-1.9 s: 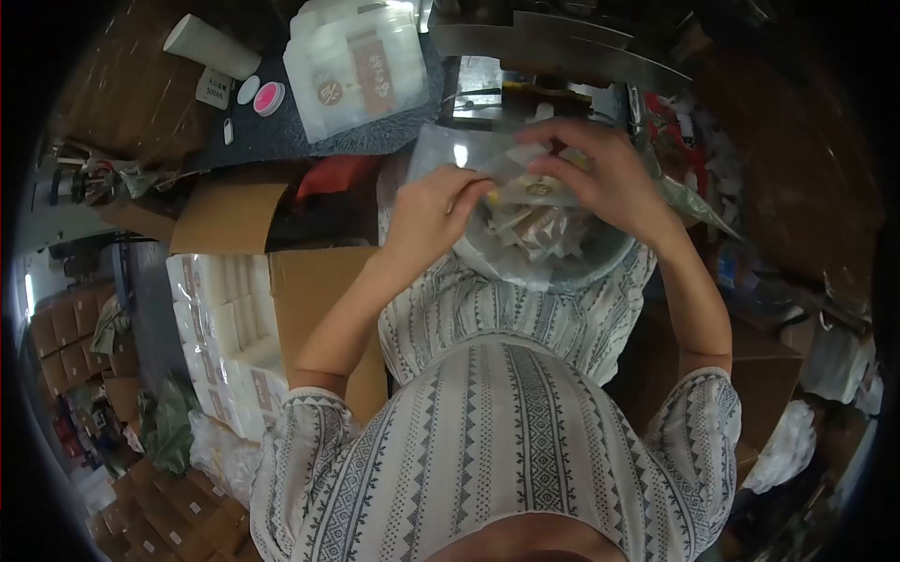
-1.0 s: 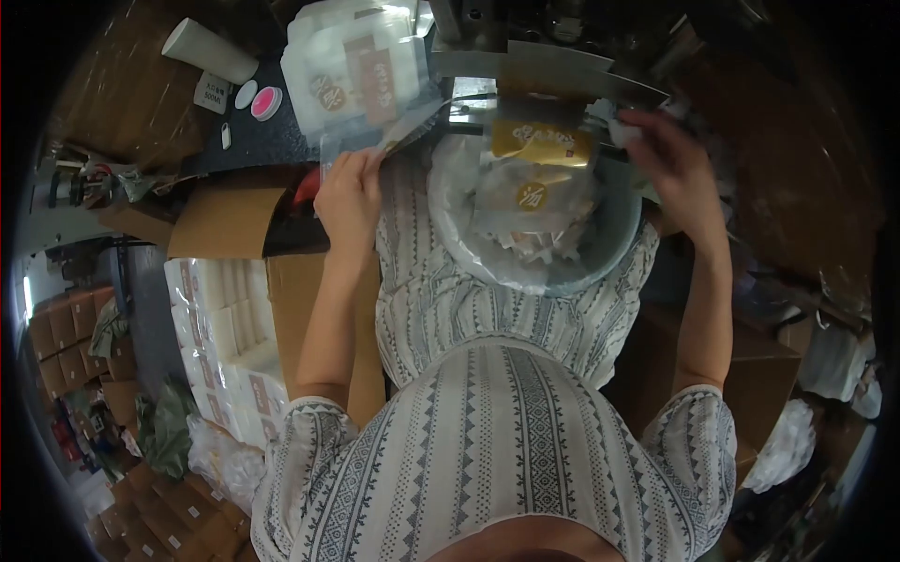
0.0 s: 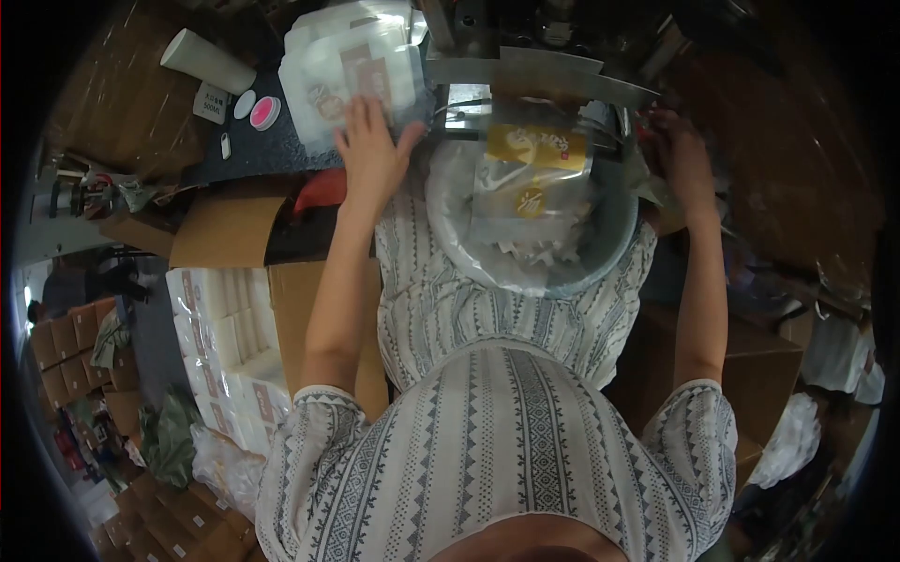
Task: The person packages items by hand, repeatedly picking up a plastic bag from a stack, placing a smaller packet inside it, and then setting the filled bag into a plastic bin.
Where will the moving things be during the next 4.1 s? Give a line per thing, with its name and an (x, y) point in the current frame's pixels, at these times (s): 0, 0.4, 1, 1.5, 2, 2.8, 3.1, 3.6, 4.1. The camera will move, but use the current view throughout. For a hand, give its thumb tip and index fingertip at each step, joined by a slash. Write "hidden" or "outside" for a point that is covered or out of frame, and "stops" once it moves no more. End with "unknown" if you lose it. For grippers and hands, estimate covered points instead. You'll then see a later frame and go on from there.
clear pouch with yellow label: (359, 98) (369, 138) (401, 158) (534, 188) (536, 163) hidden hidden hidden hidden
clear pouch with yellow label: hidden (348, 84) (348, 84) (348, 84) (357, 89) (533, 182) (531, 172) (531, 172) hidden
clear pouch with yellow label: hidden hidden hidden hidden hidden (353, 87) (353, 87) (382, 139) (524, 191)
white plastic spout: hidden hidden (645, 131) (545, 100) hidden hidden hidden hidden hidden
white plastic spout: hidden hidden hidden hidden hidden hidden hidden (666, 132) (557, 142)
left hand: (410, 127)/(381, 98) (391, 161)/(391, 131) (409, 179)/(409, 169) (523, 158)/(524, 169) (412, 128)/(386, 97) (531, 143)/(530, 154) (477, 111)/(463, 105) (380, 165)/(377, 156) (517, 201)/(515, 196)
right hand: (652, 133)/(656, 113) (655, 120)/(672, 117) (647, 141)/(653, 127) (612, 133)/(624, 113) (652, 119)/(652, 107) (612, 142)/(618, 114) (675, 146)/(680, 130) (669, 146)/(681, 130) (563, 174)/(560, 142)

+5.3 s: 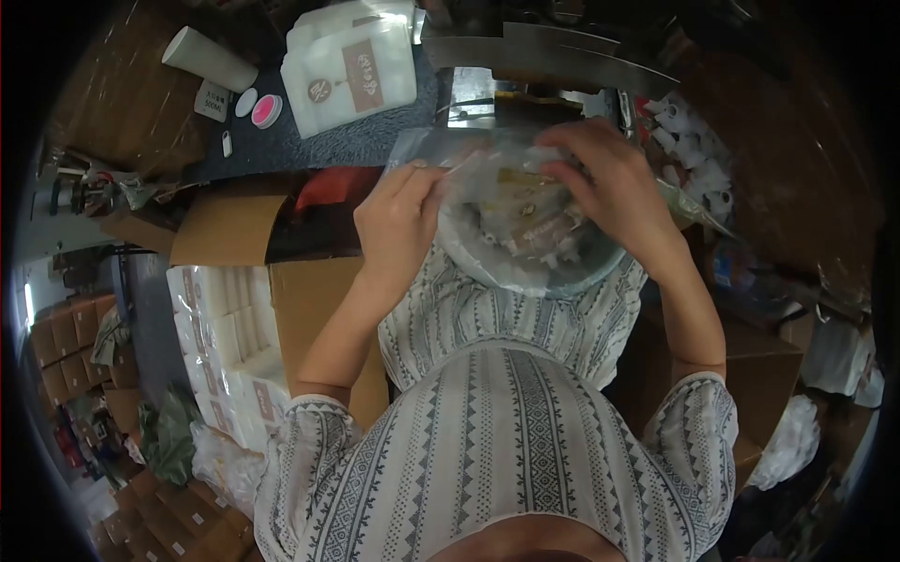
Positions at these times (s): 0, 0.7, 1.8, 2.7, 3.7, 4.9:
clear pouch with yellow label: (457, 162) (536, 176) hidden hidden hidden hidden
clear pouch with yellow label: (352, 80) (351, 81) (535, 194) (532, 195) hidden hidden
clear pouch with yellow label: hidden hidden (355, 85) (412, 162) (534, 184) (534, 184)
clear pouch with yellow label: hidden hidden hidden (354, 85) (375, 129) (473, 177)
left hand: (440, 183)/(438, 173) (426, 90)/(395, 73) (522, 155)/(519, 159) (421, 180)/(420, 171) (402, 163)/(388, 123) (474, 200)/(477, 190)
right hand: (557, 164)/(561, 135) (650, 140)/(654, 135) (607, 145)/(614, 119) (530, 153)/(535, 121) (669, 164)/(660, 138) (525, 182)/(523, 154)

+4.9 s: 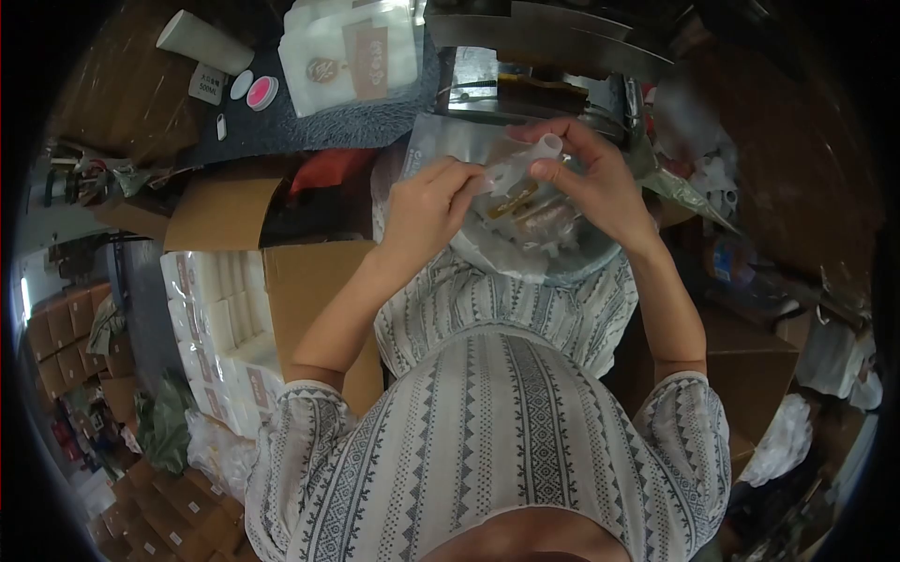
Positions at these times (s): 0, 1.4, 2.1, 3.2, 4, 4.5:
clear pouch with yellow label: (475, 157) (539, 169) (536, 173) hidden hidden hidden
clear pouch with yellow label: (353, 66) (353, 66) (402, 142) (536, 160) (536, 160) hidden
clear pouch with yellow label: hidden hidden (351, 63) (354, 64) (427, 143) (525, 176)
white plastic spout: hidden hidden hidden hidden (559, 130) (598, 151)
left hand: (474, 183)/(477, 172) (527, 106)/(533, 120) (409, 159)/(407, 153) (388, 56)/(355, 33) (424, 159)/(426, 148) (505, 171)/(502, 166)
right hand: (529, 164)/(527, 136) (642, 136)/(640, 119) (560, 131)/(558, 106) (692, 161)/(705, 152) (572, 138)/(568, 111) (617, 156)/(608, 131)

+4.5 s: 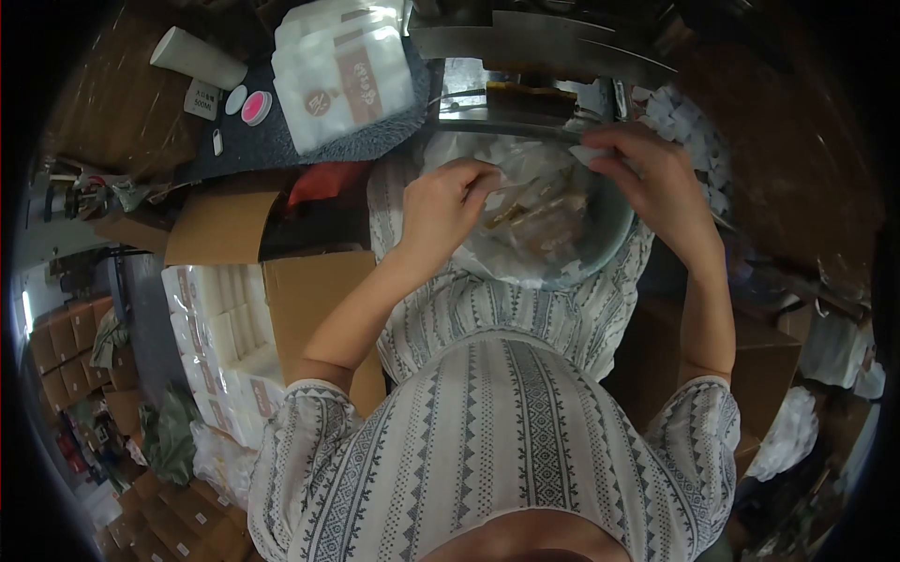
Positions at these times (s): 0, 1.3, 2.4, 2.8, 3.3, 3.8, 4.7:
clear pouch with yellow label: (347, 93) (390, 156) (520, 185) (520, 185) (520, 185) (528, 201) hidden
clear pouch with yellow label: hidden (347, 90) (347, 90) (347, 90) (347, 90) (347, 90) (458, 174)
white plastic spout: hidden (565, 130) (526, 138) (520, 139) hidden hidden hidden
left hand: (494, 179)/(492, 173) (408, 168)/(409, 156) (492, 229)/(489, 217) (490, 250)/(484, 240) (494, 253)/(489, 246) (518, 241)/(516, 222) (450, 193)/(455, 182)
right hand: (604, 159)/(594, 134) (575, 143)/(590, 137) (509, 232)/(516, 206) (534, 244)/(539, 229) (690, 170)/(688, 153) (673, 152)/(669, 144) (544, 165)/(533, 142)

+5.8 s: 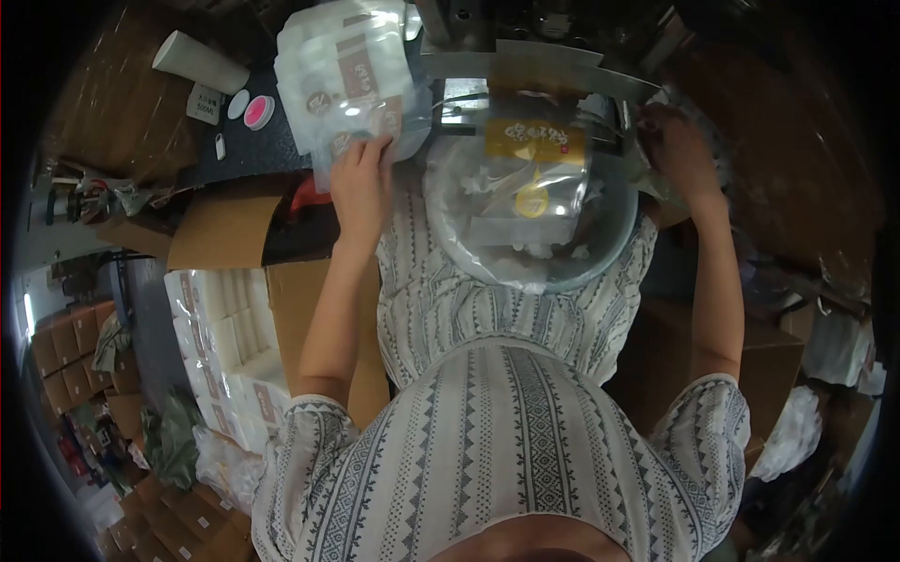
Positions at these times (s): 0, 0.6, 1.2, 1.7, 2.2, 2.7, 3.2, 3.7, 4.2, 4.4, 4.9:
clear pouch with yellow label: (368, 138) (415, 158) (529, 178) (530, 168) hidden hidden hidden hidden hidden hidden hidden
clear pouch with yellow label: (346, 81) (346, 81) (346, 81) (371, 142) (526, 193) (527, 168) (527, 168) hidden hidden hidden hidden
clear pouch with yellow label: hidden hidden hidden (349, 91) (349, 91) (358, 99) (398, 151) (532, 179) (532, 177) (532, 177) hidden
clear pouch with yellow label: hidden hidden hidden hidden hidden hidden (347, 91) (347, 91) (368, 129) (377, 147) (530, 194)
white plastic spout: hidden hidden hidden (582, 127) (542, 104) (537, 108) (532, 113) hidden hidden hidden hidden
white plastic spout: hidden hidden hidden hidden hidden hidden (583, 137) (538, 89) hidden hidden hidden
white plastic spout: hidden hidden hidden hidden hidden hidden hidden hidden hidden (649, 129) (541, 101)
left hand: (387, 159)/(383, 137) (438, 175)/(436, 166) (515, 116)/(523, 126) (370, 168)/(368, 162) (521, 161)/(521, 166) (416, 134)/(382, 101) (410, 172)/(412, 161) (521, 144)/(522, 153) (408, 154)/(394, 121) (376, 165)/(374, 162) (527, 168)/(526, 170)
right hand: (653, 135)/(647, 112) (568, 153)/(568, 124) (657, 143)/(652, 119) (599, 142)/(594, 116) (597, 137)/(590, 105) (645, 125)/(644, 109) (593, 155)/(595, 124) (606, 139)/(606, 115) (661, 125)/(652, 113) (655, 146)/(644, 125) (578, 138)/(573, 109)

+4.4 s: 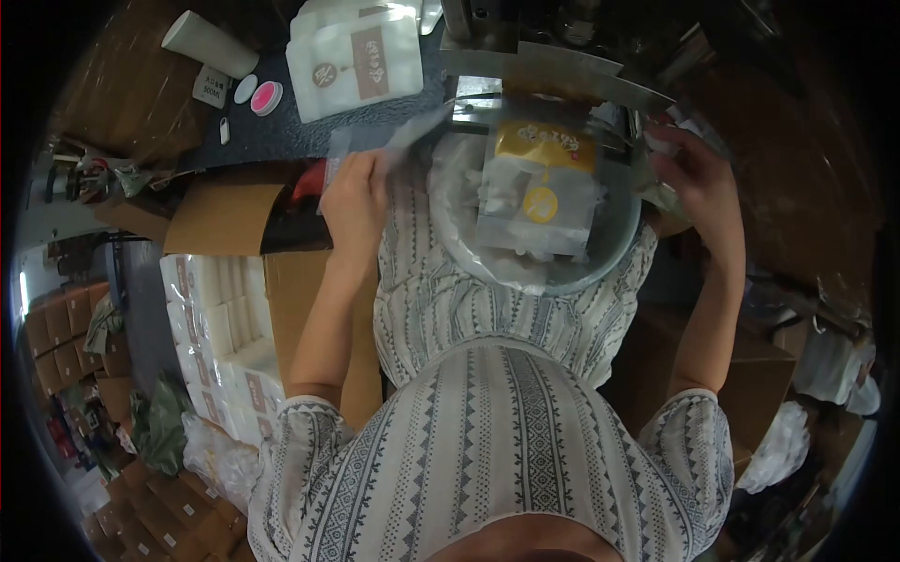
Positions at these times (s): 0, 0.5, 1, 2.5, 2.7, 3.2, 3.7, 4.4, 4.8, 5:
clear pouch with yellow label: (387, 140) (535, 197) (536, 177) hidden hidden hidden hidden hidden hidden hidden
clear pouch with yellow label: (356, 67) (356, 67) (364, 74) (535, 171) (535, 171) hidden hidden hidden hidden hidden
clear pouch with yellow label: hidden hidden hidden (381, 116) (400, 141) (537, 191) (540, 172) (540, 172) hidden hidden
clear pouch with yellow label: hidden hidden hidden (364, 69) (364, 69) (364, 69) (390, 81) (459, 166) (540, 173) (540, 171)
white plastic spout: (658, 140) (554, 105) hidden hidden hidden hidden hidden hidden hidden hidden
white plastic spout: hidden hidden hidden hidden (628, 147) (558, 100) hidden hidden hidden hidden
left hand: (385, 158)/(382, 155) (536, 171)/(534, 172) (416, 109)/(380, 73) (415, 144)/(399, 121) (401, 165)/(399, 160) (528, 165)/(523, 166) (449, 139)/(416, 96) (465, 183)/(463, 175) (539, 126)/(540, 142) (473, 90)/(448, 83)
right hand: (663, 158)/(654, 136) (589, 145)/(587, 116) (664, 161)/(657, 137) (666, 147)/(668, 129) (626, 149)/(637, 128) (604, 141)/(605, 114) (654, 119)/(660, 103) (569, 159)/(561, 135) (649, 158)/(653, 127) (678, 161)/(678, 149)

